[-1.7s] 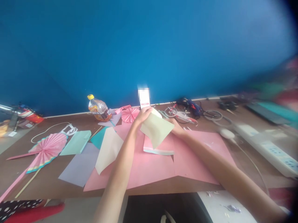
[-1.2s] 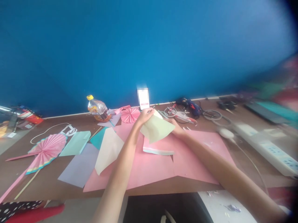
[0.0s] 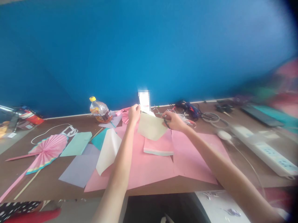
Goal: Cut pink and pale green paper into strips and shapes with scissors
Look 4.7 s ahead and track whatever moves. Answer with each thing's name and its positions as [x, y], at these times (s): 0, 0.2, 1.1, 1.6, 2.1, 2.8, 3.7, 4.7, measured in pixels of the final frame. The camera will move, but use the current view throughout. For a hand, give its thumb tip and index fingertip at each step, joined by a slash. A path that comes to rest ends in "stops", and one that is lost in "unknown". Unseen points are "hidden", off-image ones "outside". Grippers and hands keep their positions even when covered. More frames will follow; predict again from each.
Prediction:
black-handled scissors: [165, 120] [180, 105] [156, 107] [161, 97] [159, 98] [160, 100] [158, 100] [150, 115]
pale green paper sheet: [152, 127] [163, 108] [172, 105] stops
pale green paper strip: hidden [140, 107] [151, 114] [155, 107] [154, 108] [150, 106] [152, 108] [125, 101]
left hand: [140, 105]/[140, 110] [135, 103]/[136, 107] [147, 104]/[146, 110] [157, 110]/[156, 108] [155, 105]/[149, 104] [153, 101]/[153, 103] [151, 102]/[151, 107] [124, 101]/[127, 104]
right hand: [164, 124]/[163, 119] [176, 109]/[177, 104] [151, 110]/[153, 103] [158, 103]/[162, 94] [158, 105]/[159, 98] [155, 106]/[157, 102] [153, 107]/[156, 104] [154, 119]/[152, 118]

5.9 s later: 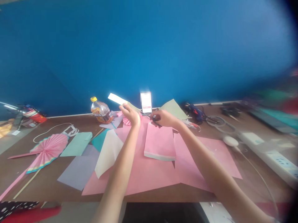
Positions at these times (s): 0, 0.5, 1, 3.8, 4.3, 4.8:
pale green paper strip: [124, 103] [124, 104] [127, 104] [136, 104] stops
left hand: [126, 102]/[130, 105] [125, 103]/[128, 107] [126, 105]/[129, 108] [136, 105]/[139, 110] stops

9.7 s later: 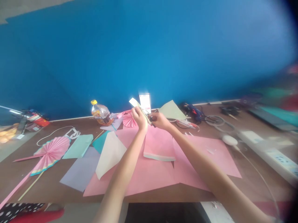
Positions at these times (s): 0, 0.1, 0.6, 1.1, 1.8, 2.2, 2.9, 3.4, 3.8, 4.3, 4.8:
black-handled scissors: [149, 117] [149, 117] [149, 117] [149, 117] [152, 115] [157, 113] stops
pale green paper strip: [138, 107] [139, 107] [137, 107] [137, 107] [143, 107] [147, 108] stops
left hand: [136, 107]/[140, 110] [137, 107]/[140, 110] [136, 107]/[139, 111] [136, 107]/[139, 111] [142, 105]/[145, 108] [146, 105]/[147, 108] [144, 104]/[146, 109] stops
right hand: [154, 122]/[149, 120] [154, 122]/[148, 120] [155, 124]/[148, 120] [154, 123]/[148, 121] [154, 120]/[150, 117] [160, 120]/[153, 117] [163, 119]/[155, 117] [162, 119]/[154, 117] [161, 119]/[154, 117] [160, 118]/[155, 117] [158, 119]/[154, 118]

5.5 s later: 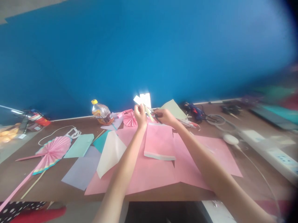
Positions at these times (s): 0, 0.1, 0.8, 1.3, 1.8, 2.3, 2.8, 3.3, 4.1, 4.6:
black-handled scissors: [154, 114] [154, 114] [155, 112] [155, 112] [155, 112] [155, 112] [157, 114] [161, 113] [161, 109] [158, 110]
pale green paper strip: [145, 107] [145, 107] [148, 108] [148, 108] [148, 109] [151, 113] [155, 118] [154, 122] [155, 114] [154, 114]
left hand: [142, 104]/[143, 108] [142, 104]/[143, 108] [146, 104]/[146, 110] [146, 105]/[147, 109] [144, 103]/[145, 108] [146, 106]/[147, 110] [150, 110]/[150, 114] [148, 113]/[148, 117] [155, 116]/[154, 116] [155, 116]/[155, 115]
right hand: [157, 119]/[153, 117] [157, 119]/[153, 117] [158, 119]/[153, 116] [159, 119]/[153, 115] [156, 119]/[152, 116] [159, 119]/[152, 116] [159, 121]/[154, 118] [157, 117]/[157, 115] [158, 116]/[159, 111] [157, 115]/[157, 111]

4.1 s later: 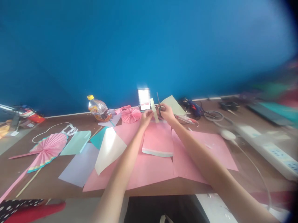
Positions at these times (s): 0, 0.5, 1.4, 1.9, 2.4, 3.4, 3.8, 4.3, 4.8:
black-handled scissors: [160, 105] [157, 106] [158, 108] [154, 111] stops
pale green paper strip: [154, 110] [153, 111] [144, 106] [134, 99] [137, 97] [137, 96] [137, 96] [139, 96] [141, 98]
left hand: [154, 112]/[153, 112] [154, 112]/[153, 111] [150, 111]/[142, 105] [142, 104]/[133, 98] [145, 103]/[135, 95] [145, 104]/[136, 95] [145, 104]/[136, 95] [148, 105]/[139, 95] [150, 106]/[141, 96]
right hand: [157, 112]/[157, 107] [156, 112]/[155, 108] [157, 114]/[156, 111] [156, 117]/[154, 113] [156, 118]/[152, 114] [155, 117]/[153, 115] [155, 117]/[152, 115] stops

